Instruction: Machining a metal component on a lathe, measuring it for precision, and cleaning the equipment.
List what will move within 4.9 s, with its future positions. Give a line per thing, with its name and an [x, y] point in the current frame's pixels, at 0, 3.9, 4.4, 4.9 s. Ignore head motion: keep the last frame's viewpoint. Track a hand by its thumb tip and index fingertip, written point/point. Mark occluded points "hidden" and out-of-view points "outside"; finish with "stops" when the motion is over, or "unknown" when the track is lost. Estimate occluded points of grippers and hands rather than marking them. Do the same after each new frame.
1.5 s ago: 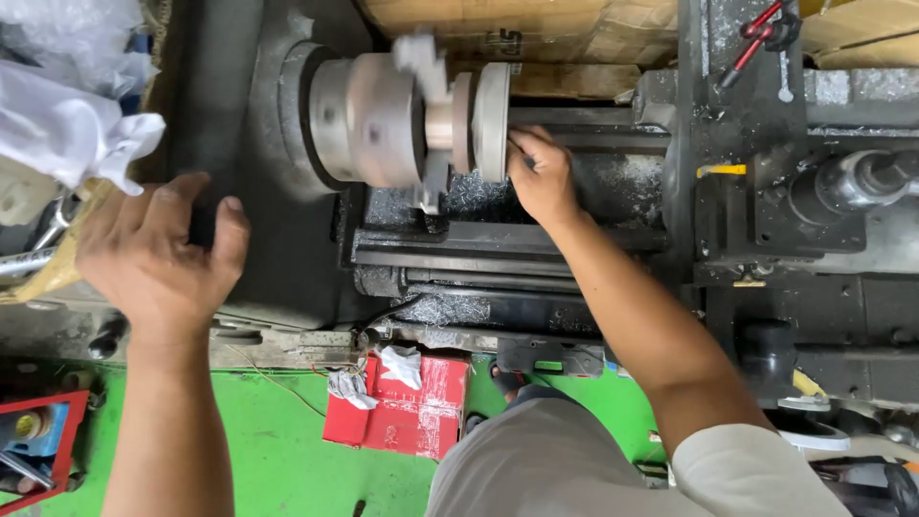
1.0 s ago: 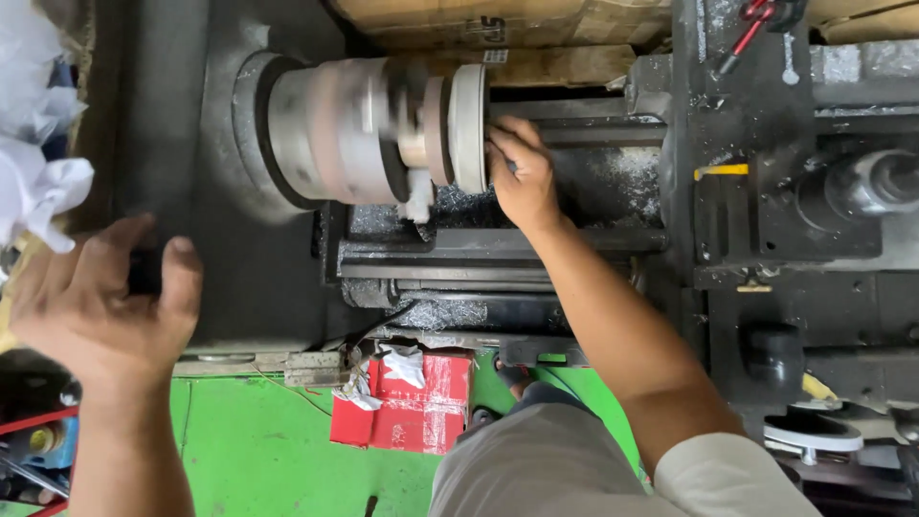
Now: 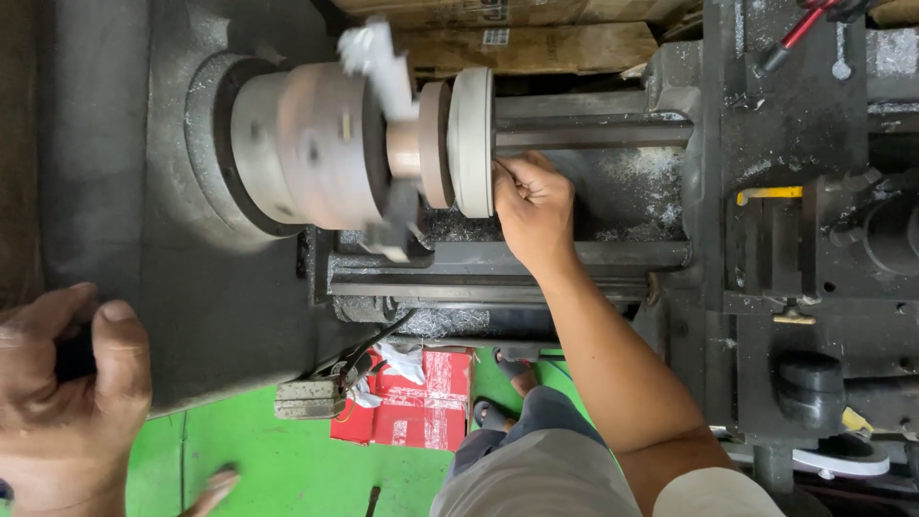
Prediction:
left hand: [109, 308]/[90, 300] outside outside outside

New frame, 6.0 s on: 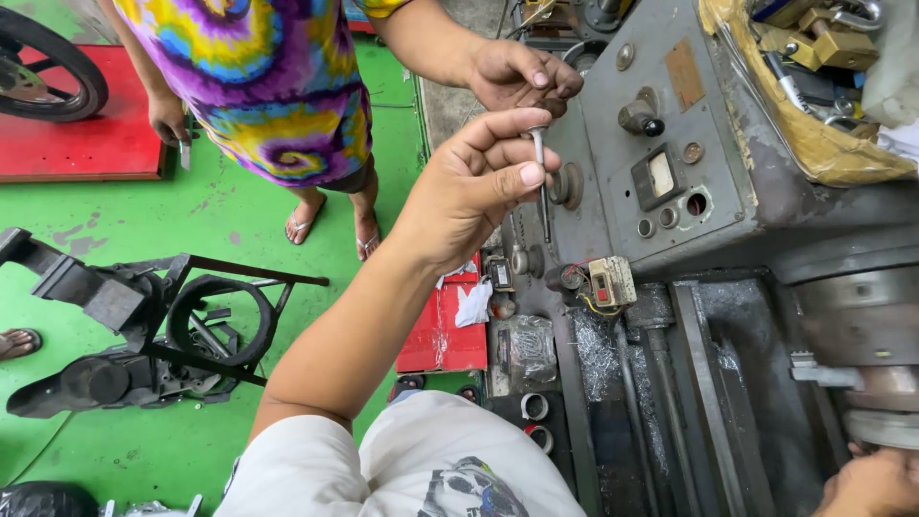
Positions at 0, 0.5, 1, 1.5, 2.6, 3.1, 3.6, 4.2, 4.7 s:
steel engine valve: [543, 184] [532, 179] [517, 165] [471, 105] hidden hidden hidden hidden hidden
left hand: [537, 176]/[542, 121] [523, 163]/[530, 121] [511, 152]/[497, 120] [472, 84]/[449, 61] [731, 235]/[763, 208] [878, 240]/[880, 220] [869, 230]/[869, 210] [878, 223]/[885, 215] [899, 229]/[891, 222]

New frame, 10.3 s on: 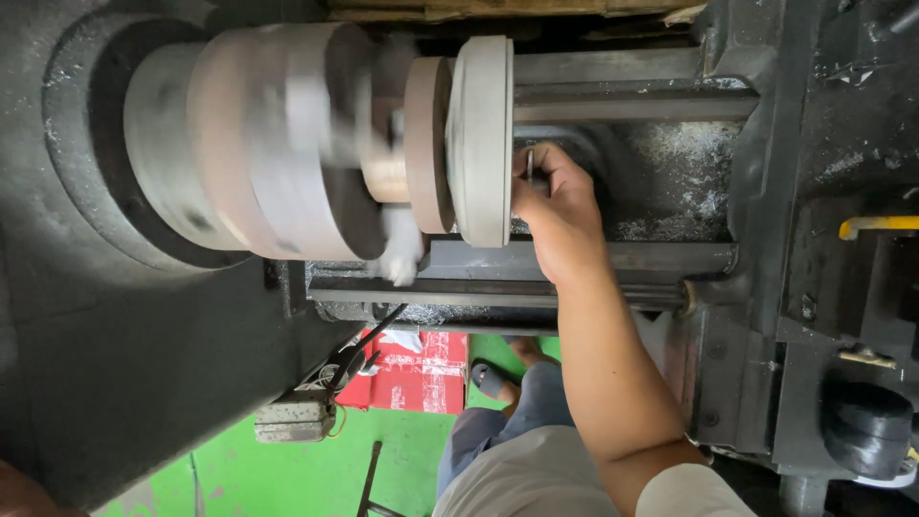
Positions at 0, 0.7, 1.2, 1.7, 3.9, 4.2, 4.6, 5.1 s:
small wire cup brush: [531, 178] [534, 168] [562, 184] [509, 145] outside outside outside hidden
right hand: [499, 178]/[509, 172] [498, 165]/[510, 161] [564, 161]/[557, 158] [514, 162]/[502, 139] outside outside outside outside

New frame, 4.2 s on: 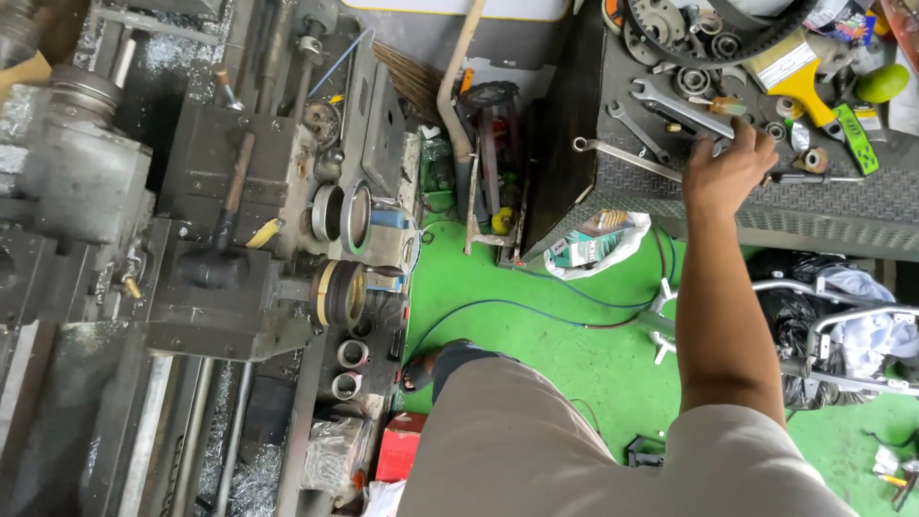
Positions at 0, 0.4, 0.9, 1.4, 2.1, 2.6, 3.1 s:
right hand: [714, 142]/[736, 119] [518, 243]/[517, 234] [490, 279]/[479, 280] [294, 277]/[283, 270] [297, 350]/[280, 351] [300, 353]/[292, 352] [296, 360]/[286, 357]

